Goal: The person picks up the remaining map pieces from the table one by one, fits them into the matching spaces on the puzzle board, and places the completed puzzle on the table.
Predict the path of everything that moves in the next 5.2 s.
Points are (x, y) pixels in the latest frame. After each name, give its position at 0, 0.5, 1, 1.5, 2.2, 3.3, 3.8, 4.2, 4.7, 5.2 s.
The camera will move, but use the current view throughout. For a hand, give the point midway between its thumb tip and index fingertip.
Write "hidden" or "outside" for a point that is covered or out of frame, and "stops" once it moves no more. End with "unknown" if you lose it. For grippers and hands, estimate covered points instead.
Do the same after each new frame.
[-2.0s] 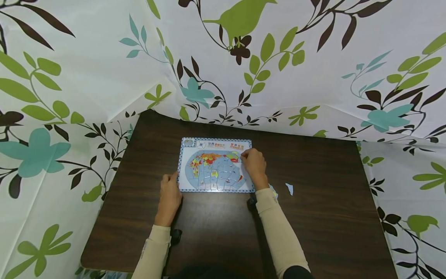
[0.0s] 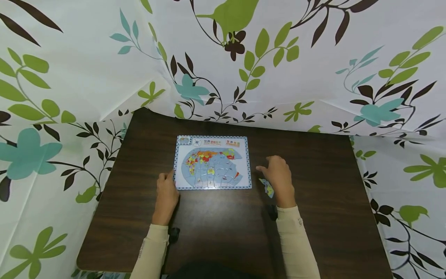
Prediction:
South America map puzzle piece: (268, 188) (267, 187) (266, 185) (266, 185) (266, 186) (261, 175) (250, 165) (242, 164) (240, 166) (239, 167)
right hand: (262, 164) (268, 178) (268, 193) (268, 193) (269, 190) (265, 176) (253, 166) (246, 163) (241, 165) (240, 166)

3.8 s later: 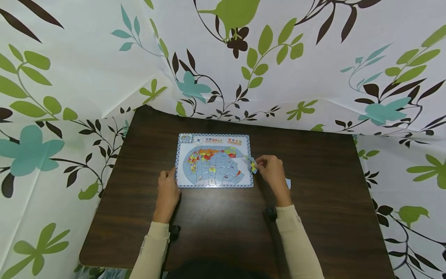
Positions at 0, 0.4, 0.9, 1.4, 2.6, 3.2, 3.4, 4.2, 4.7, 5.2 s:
South America map puzzle piece: (252, 164) (244, 163) (241, 165) (241, 166) hidden (241, 167) stops
right hand: (255, 165) (247, 162) (243, 164) (242, 165) (236, 164) (247, 158) (254, 155) (286, 161) (293, 178) (291, 184)

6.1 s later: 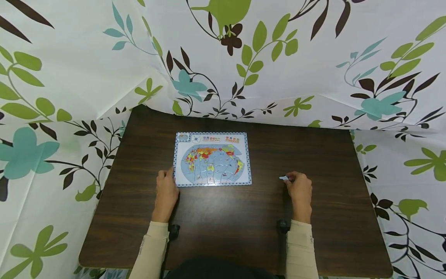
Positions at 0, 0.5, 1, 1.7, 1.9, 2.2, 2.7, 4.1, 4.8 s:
small light blue puzzle piece: (284, 178) (279, 172) (281, 152) (277, 154) (275, 153) (268, 150) (255, 149) (241, 157) (240, 157)
right hand: (287, 180) (282, 173) (280, 163) (280, 155) (277, 156) (270, 153) (257, 152) (243, 160) (241, 160)

